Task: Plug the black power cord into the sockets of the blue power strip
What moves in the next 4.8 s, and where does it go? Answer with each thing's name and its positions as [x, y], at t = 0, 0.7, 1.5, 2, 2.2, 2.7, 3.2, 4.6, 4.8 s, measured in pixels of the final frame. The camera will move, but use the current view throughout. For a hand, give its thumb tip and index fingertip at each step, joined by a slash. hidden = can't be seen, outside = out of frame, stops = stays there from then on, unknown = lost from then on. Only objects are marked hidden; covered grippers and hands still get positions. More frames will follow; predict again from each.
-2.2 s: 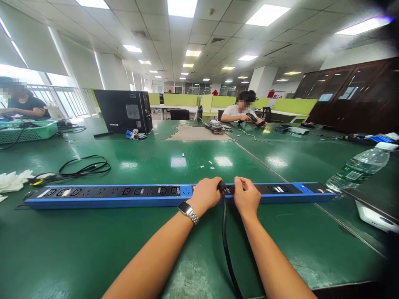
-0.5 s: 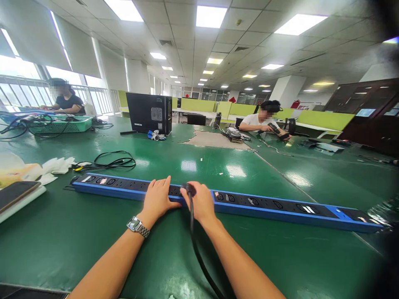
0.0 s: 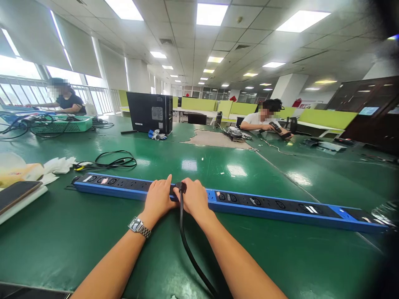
black power cord with plug: [181, 188] [175, 190] [197, 192] [209, 193] [212, 196] [214, 193] [257, 197] [200, 173] [172, 184]
left hand: [173, 195]/[172, 177] [172, 194]/[174, 177] [202, 191]/[200, 183] [213, 194]/[213, 188] [213, 202]/[211, 185] [204, 203]/[202, 187] [206, 206]/[202, 187] [205, 178]/[204, 169] [177, 184]/[177, 176]
right hand: [176, 188]/[180, 185] [177, 196]/[179, 183] [247, 195]/[241, 192] [246, 196]/[241, 193] [230, 198]/[229, 191] [207, 190]/[211, 187] [246, 192]/[249, 191] [239, 209]/[247, 193] [238, 209]/[247, 193]

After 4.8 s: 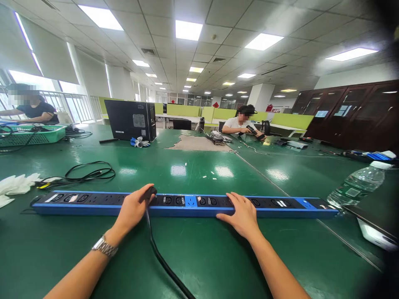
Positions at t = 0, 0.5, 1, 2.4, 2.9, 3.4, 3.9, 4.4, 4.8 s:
black power cord with plug: [150, 194] [154, 200] [155, 199] [194, 201] [222, 198] [228, 202] stops
left hand: [156, 193]/[156, 185] [157, 207]/[158, 187] [149, 206]/[153, 183] [192, 207]/[196, 193] [227, 199]/[223, 191] [227, 202]/[225, 195] [228, 211]/[224, 188] [224, 203]/[229, 193] [225, 204]/[230, 194]
right hand: [219, 212]/[226, 195] [213, 211]/[220, 194] [153, 201]/[154, 194] [233, 197]/[232, 194] [247, 207]/[242, 200] [239, 207]/[233, 199] [238, 205]/[232, 197] [236, 203]/[231, 196] [236, 201]/[231, 195]

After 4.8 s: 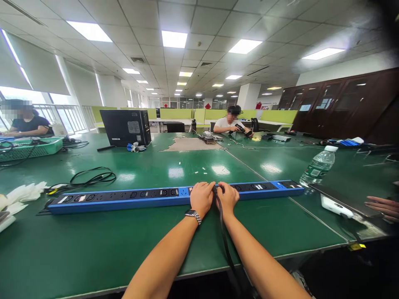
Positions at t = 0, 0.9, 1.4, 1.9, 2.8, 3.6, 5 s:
black power cord with plug: [216, 189] [131, 185] [154, 193] [154, 186] [186, 191] [187, 193] [154, 192]
left hand: [211, 190]/[216, 182] [136, 185]/[136, 179] [154, 194]/[157, 186] [148, 202]/[143, 188] [149, 205]/[143, 190] [188, 196]/[190, 185] [153, 200]/[142, 186]
right hand: [221, 187]/[218, 184] [218, 188]/[214, 185] [213, 189]/[211, 185] [149, 183]/[150, 178] [186, 196]/[193, 183] [206, 205]/[208, 190] [182, 203]/[184, 189]

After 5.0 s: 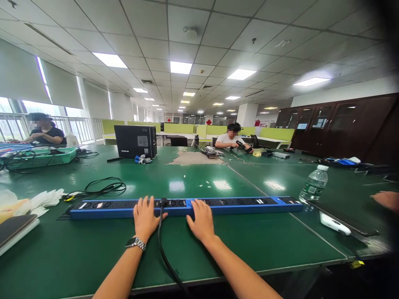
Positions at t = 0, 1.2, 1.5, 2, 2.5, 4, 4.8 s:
black power cord with plug: [164, 203] [221, 198] [221, 200] [221, 203] [200, 179] [191, 198] [192, 197]
left hand: [163, 210]/[153, 197] [164, 215]/[155, 200] [167, 213]/[158, 199] [217, 204]/[219, 193] [205, 181]/[204, 175] [195, 200]/[195, 195] [196, 200]/[195, 195]
right hand: [190, 214]/[191, 201] [218, 196]/[216, 194] [219, 200]/[216, 195] [223, 206]/[225, 198] [226, 209]/[224, 199] [226, 210]/[222, 202] [226, 210]/[221, 202]

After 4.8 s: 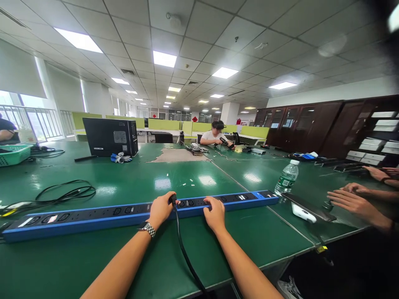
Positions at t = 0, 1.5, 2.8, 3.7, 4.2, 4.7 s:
black power cord with plug: [173, 199] [170, 204] [160, 196] [137, 213] [136, 214] [180, 202]
left hand: [177, 202]/[177, 196] [173, 205]/[172, 199] [142, 218]/[130, 201] [132, 221]/[130, 212] [137, 217]/[140, 208] [181, 204]/[181, 196]
right hand: [208, 210]/[204, 202] [208, 210]/[203, 202] [154, 197]/[158, 192] [132, 214]/[137, 210] [188, 200]/[193, 198] [210, 187]/[200, 192]

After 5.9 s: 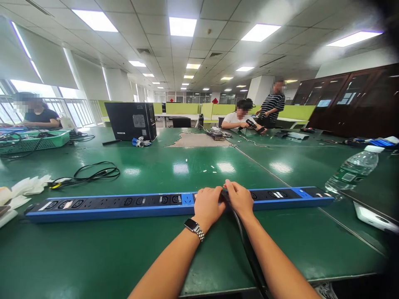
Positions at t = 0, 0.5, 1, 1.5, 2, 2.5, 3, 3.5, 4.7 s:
black power cord with plug: [224, 194] [226, 195] [224, 195] [198, 189] [191, 198] [189, 199] [160, 187] [151, 201] [225, 191]
left hand: [224, 200]/[223, 192] [224, 199]/[225, 190] [192, 210]/[184, 187] [175, 212]/[168, 193] [175, 212]/[168, 193] [184, 207]/[184, 190] [162, 188]/[161, 179] [155, 203]/[157, 193] [141, 202]/[147, 195]
right hand: [227, 180]/[223, 187] [228, 180]/[224, 187] [220, 203]/[217, 189] [194, 190]/[194, 183] [185, 198]/[188, 194] [187, 208]/[192, 191] [187, 211]/[192, 193] [187, 210]/[191, 192] [223, 195]/[222, 189]

